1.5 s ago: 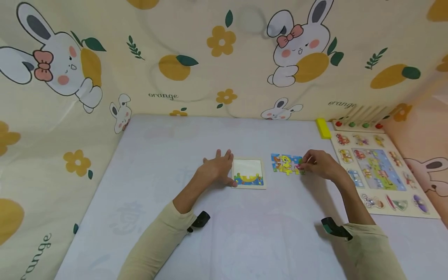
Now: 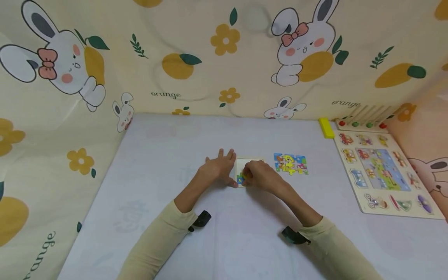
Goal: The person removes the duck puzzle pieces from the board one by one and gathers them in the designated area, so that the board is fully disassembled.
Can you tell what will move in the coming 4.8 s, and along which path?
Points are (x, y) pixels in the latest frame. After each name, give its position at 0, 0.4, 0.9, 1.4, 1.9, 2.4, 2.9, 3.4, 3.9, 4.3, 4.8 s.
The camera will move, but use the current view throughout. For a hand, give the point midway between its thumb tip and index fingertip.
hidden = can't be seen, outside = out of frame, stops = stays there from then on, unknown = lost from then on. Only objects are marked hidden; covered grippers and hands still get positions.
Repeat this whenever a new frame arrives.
blue and green corner puzzle piece: (241, 180) (240, 178) (242, 179) (271, 170) (283, 179) stops
yellow and blue edge puzzle piece: (251, 180) (251, 180) (251, 180) (251, 180) (251, 180) (251, 180) (251, 180) (251, 180) (250, 180) (251, 179) (280, 174)
right hand: (248, 180) (248, 179) (250, 177) (279, 170) (290, 176) (289, 175) (281, 173) (258, 179) (259, 176) (259, 174) (288, 170)

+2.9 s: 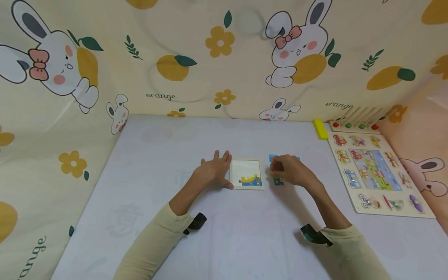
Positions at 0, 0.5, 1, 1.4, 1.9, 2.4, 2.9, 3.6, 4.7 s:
yellow and blue edge puzzle piece: (246, 181) (246, 181) (245, 181) (247, 180) (275, 175) (288, 180) (288, 180) hidden hidden
right hand: (276, 174) (254, 180) (254, 177) (255, 175) (283, 171) (297, 177) (297, 176) (274, 174) (272, 171)

